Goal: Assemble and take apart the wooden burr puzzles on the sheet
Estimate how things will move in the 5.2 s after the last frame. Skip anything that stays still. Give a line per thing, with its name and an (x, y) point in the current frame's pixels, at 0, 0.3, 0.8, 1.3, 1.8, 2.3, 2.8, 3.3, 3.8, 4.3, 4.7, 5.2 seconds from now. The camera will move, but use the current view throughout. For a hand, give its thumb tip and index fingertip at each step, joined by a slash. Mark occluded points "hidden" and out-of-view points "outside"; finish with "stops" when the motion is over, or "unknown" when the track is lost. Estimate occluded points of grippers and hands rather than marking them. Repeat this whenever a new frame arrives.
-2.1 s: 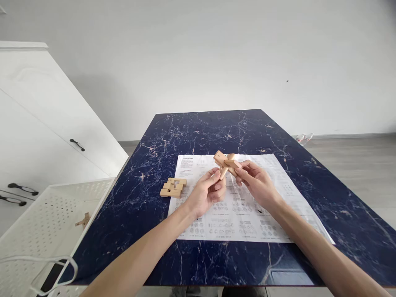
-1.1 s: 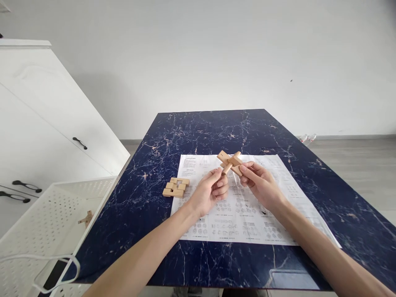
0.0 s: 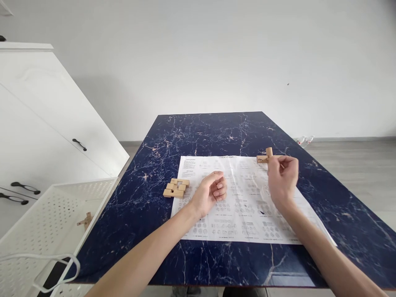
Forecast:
notched wooden piece marked 3: (180, 181) (180, 181) (187, 182) (181, 182) (216, 174) (215, 179) (207, 177) (204, 175) (203, 167) (213, 172) (217, 184) (219, 181)
notched wooden piece marked 2: (176, 187) (176, 187) (184, 188) (178, 188) (218, 180) (215, 183) (215, 178) stops
notched wooden piece marked 1: (173, 194) (173, 194) (182, 194) (175, 193) (216, 186) (217, 192) (220, 190) (233, 170) (235, 168) (235, 170) (230, 179) (226, 185)
left hand: (226, 173)/(219, 183) (229, 174)/(221, 185) (199, 193)/(195, 178) (177, 197)/(175, 172) (221, 190)/(214, 170) (221, 204)/(216, 184) (221, 197)/(207, 184) (206, 178)/(204, 179) (202, 163)/(203, 171) (214, 175)/(213, 174) (225, 188)/(219, 184) (221, 183)/(219, 184)
right hand: (270, 157)/(276, 162) (228, 184)/(233, 187) (228, 185)/(232, 188) (228, 185)/(232, 189) (228, 182)/(232, 186) (224, 190)/(221, 186) (221, 194)/(219, 187) (237, 166)/(232, 176) (240, 164)/(236, 174) (239, 169)/(229, 177) (234, 177)/(222, 184) (227, 185)/(219, 184)

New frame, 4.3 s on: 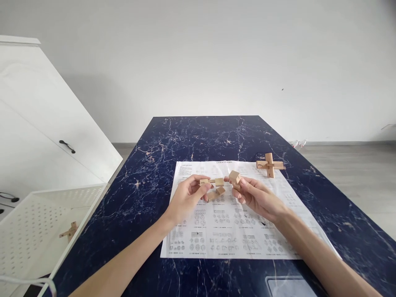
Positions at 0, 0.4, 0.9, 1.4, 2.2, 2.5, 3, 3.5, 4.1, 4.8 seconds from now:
notched wooden piece marked 3: (211, 181) (216, 195) (218, 192) (206, 179) (205, 184) (204, 193) (208, 185) (211, 186) (212, 187) (218, 188)
notched wooden piece marked 1: (235, 180) (229, 190) (225, 197) (227, 189) (225, 194) (226, 193) (227, 191) (230, 177) (226, 180) (217, 192)
left hand: (213, 184)/(211, 183) (224, 199)/(217, 194) (220, 195)/(217, 195) (202, 176)/(209, 184) (207, 179)/(210, 192) (204, 179)/(211, 185) (205, 186)/(214, 180) (212, 191)/(218, 182) (220, 198)/(220, 178) (225, 203)/(222, 179)
right hand: (239, 178)/(228, 186) (234, 187)/(220, 194) (227, 196)/(218, 195) (235, 178)/(227, 174) (228, 186)/(226, 182) (229, 186)/(227, 183) (230, 190)/(227, 186) (233, 179)/(233, 179) (231, 188)/(226, 184) (226, 192)/(225, 190)

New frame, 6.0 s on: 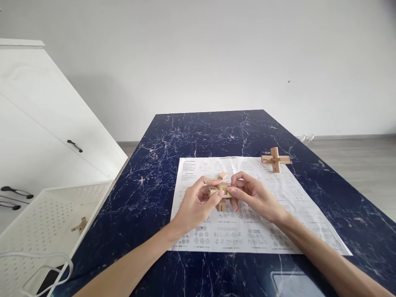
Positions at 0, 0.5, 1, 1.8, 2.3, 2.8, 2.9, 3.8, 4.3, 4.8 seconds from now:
notched wooden piece marked 3: (221, 191) (225, 187) (223, 190) (216, 181) (210, 177) (213, 178) (214, 178) (216, 182) (220, 185) (220, 186)
notched wooden piece marked 2: hidden hidden hidden hidden (232, 170) (229, 182) (230, 181) (226, 191) stops
notched wooden piece marked 1: (222, 194) (224, 191) (221, 193) (211, 185) (210, 181) (215, 183) (216, 185) (218, 191) (221, 192) (222, 194)
left hand: (225, 192)/(220, 190) (223, 183)/(226, 185) (219, 182)/(228, 193) (211, 176)/(218, 182) (219, 181)/(217, 176) (227, 191)/(215, 172) (229, 194)/(216, 173) (231, 200)/(217, 176) (232, 204)/(223, 176) (232, 206)/(220, 179)
right hand: (230, 188)/(234, 189) (231, 180)/(233, 184) (230, 181)/(229, 187) (227, 185)/(224, 185) (238, 173)/(231, 172) (231, 187)/(223, 186) (231, 187)/(222, 186) (231, 182)/(212, 183) (228, 189)/(218, 179) (225, 189)/(219, 184)

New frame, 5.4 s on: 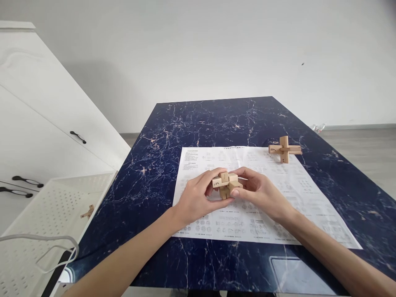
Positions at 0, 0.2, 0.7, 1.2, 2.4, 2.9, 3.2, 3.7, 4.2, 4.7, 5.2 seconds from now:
notched wooden piece marked 3: (225, 181) (225, 181) (218, 169) (225, 177) (225, 179) (224, 181) (213, 167) (222, 174) (227, 181) (227, 185) (226, 185)
notched wooden piece marked 2: (233, 186) (235, 186) (235, 183) (234, 180) (234, 185) (233, 185) (238, 172) (242, 177) (250, 173) stops
notched wooden piece marked 1: (225, 189) (225, 189) (220, 177) (227, 186) (226, 189) (226, 190) (215, 174) (223, 181) (228, 194) (226, 199) (225, 200)
left hand: (235, 201)/(227, 173) (236, 200)/(227, 171) (233, 190)/(220, 164) (240, 200)/(227, 169) (240, 203)/(229, 171) (238, 204)/(228, 172) (230, 186)/(216, 162) (237, 194)/(227, 169) (223, 179)/(233, 177) (222, 180)/(233, 183) (222, 180)/(231, 183)
right hand: (229, 191)/(228, 181) (230, 189)/(228, 180) (235, 180)/(231, 181) (231, 179)/(228, 177) (236, 186)/(223, 175) (234, 189)/(223, 177) (238, 173)/(234, 168) (242, 168)/(239, 174) (233, 180)/(237, 193) (232, 183)/(239, 200) (231, 183)/(240, 198)

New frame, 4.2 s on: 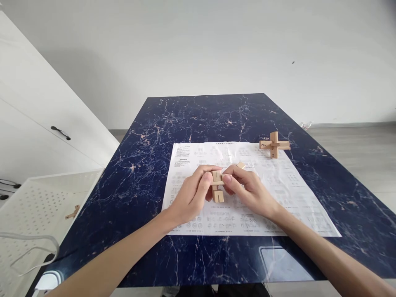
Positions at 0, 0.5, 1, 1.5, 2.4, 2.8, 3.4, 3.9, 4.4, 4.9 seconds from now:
notched wooden piece marked 3: (217, 177) (217, 181) (216, 181) (216, 177) (215, 177) (216, 178) (215, 177) (213, 171) (202, 163) (213, 172)
notched wooden piece marked 2: (239, 166) (239, 166) (239, 166) (239, 166) (239, 166) (239, 166) (239, 166) (236, 169) (227, 166) (227, 179)
notched wooden piece marked 1: (218, 191) (216, 195) (215, 196) (216, 191) (219, 185) (220, 186) (220, 185) (213, 176) (205, 169) (216, 179)
left hand: (213, 175)/(223, 173) (212, 177)/(223, 179) (211, 177)/(221, 179) (213, 172)/(222, 174) (232, 197)/(223, 175) (233, 200)/(225, 174) (232, 197)/(224, 173) (225, 186)/(218, 165) (219, 177)/(207, 157) (227, 192)/(216, 162)
right hand: (223, 176)/(227, 189) (222, 179)/(228, 195) (221, 179)/(229, 194) (221, 173)/(224, 192) (220, 170)/(221, 189) (222, 170)/(227, 190) (221, 169)/(225, 191) (233, 164)/(239, 155) (222, 176)/(229, 155) (230, 184)/(214, 172)

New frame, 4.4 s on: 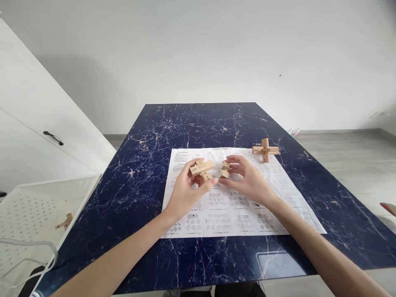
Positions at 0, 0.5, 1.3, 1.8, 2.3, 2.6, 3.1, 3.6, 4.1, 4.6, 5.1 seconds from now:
notched wooden piece marked 3: (202, 167) (212, 175) (215, 179) (214, 182) (213, 186) (235, 157) (263, 153) stops
notched wooden piece marked 2: (225, 170) (225, 182) (220, 187) (217, 182) (217, 189) (234, 161) (263, 156) (266, 158) stops
notched wooden piece marked 1: (204, 172) (214, 182) (216, 187) (219, 191) (219, 192) (236, 158) (265, 155) stops
left hand: (218, 180)/(206, 162) (225, 194)/(214, 166) (227, 200)/(218, 171) (229, 203)/(222, 176) (227, 202)/(222, 171) (222, 187)/(212, 163) (216, 180)/(214, 175) (217, 181)/(216, 181) (219, 186)/(218, 191) stops
right hand: (220, 179)/(226, 160) (227, 186)/(213, 175) (219, 185)/(211, 176) (223, 181)/(227, 190) (221, 178)/(235, 193) (242, 152)/(240, 171) (254, 149)/(252, 156) (239, 155)/(238, 164) (240, 153)/(242, 162) (237, 155)/(241, 165) (235, 155)/(240, 166)

